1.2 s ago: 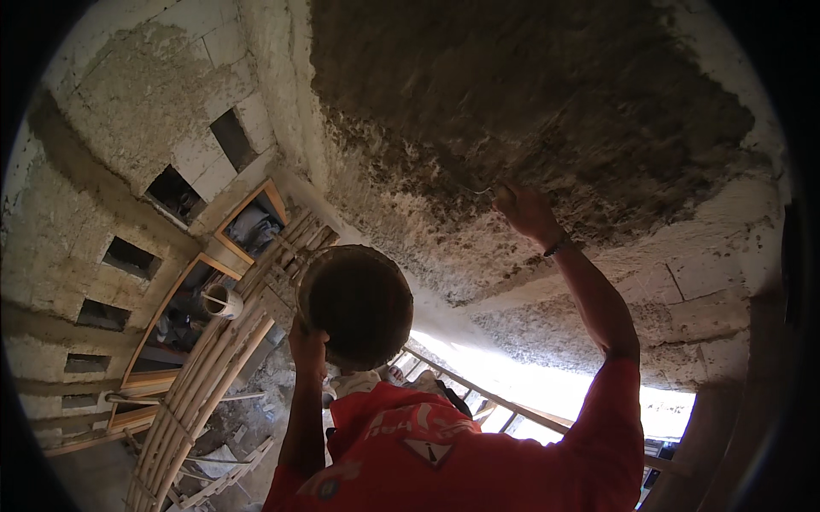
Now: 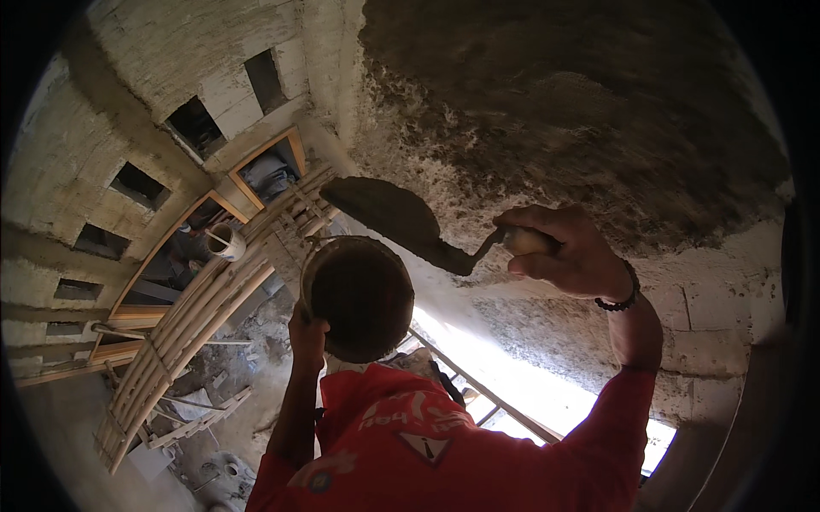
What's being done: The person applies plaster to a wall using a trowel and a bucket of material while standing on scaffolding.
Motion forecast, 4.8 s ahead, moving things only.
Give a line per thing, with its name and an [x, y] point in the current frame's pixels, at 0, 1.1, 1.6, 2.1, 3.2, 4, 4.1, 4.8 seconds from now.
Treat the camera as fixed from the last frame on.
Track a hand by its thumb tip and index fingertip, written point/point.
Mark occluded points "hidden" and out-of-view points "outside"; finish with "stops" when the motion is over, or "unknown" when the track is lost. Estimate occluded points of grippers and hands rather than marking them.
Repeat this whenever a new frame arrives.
round plaster bucket: [357, 298] [417, 257] [447, 269] [475, 268] [447, 251] [417, 253] [418, 255] [409, 281]
metal trowel with wooden handle: [416, 230] [430, 261] [451, 296] [484, 276] [459, 258] [449, 259] [449, 261] [619, 237]
left hand: [325, 325]/[319, 299] [379, 272]/[381, 243] [405, 271]/[411, 242] [443, 273]/[441, 235] [403, 265]/[403, 234] [375, 274]/[376, 248] [375, 276]/[376, 250] [374, 297]/[369, 268]
right hand: [515, 265]/[504, 219] [460, 285]/[450, 270] [480, 317]/[469, 302] [507, 296]/[510, 294] [491, 291]/[495, 280] [496, 305]/[502, 277] [501, 309]/[506, 280] [633, 250]/[634, 235]

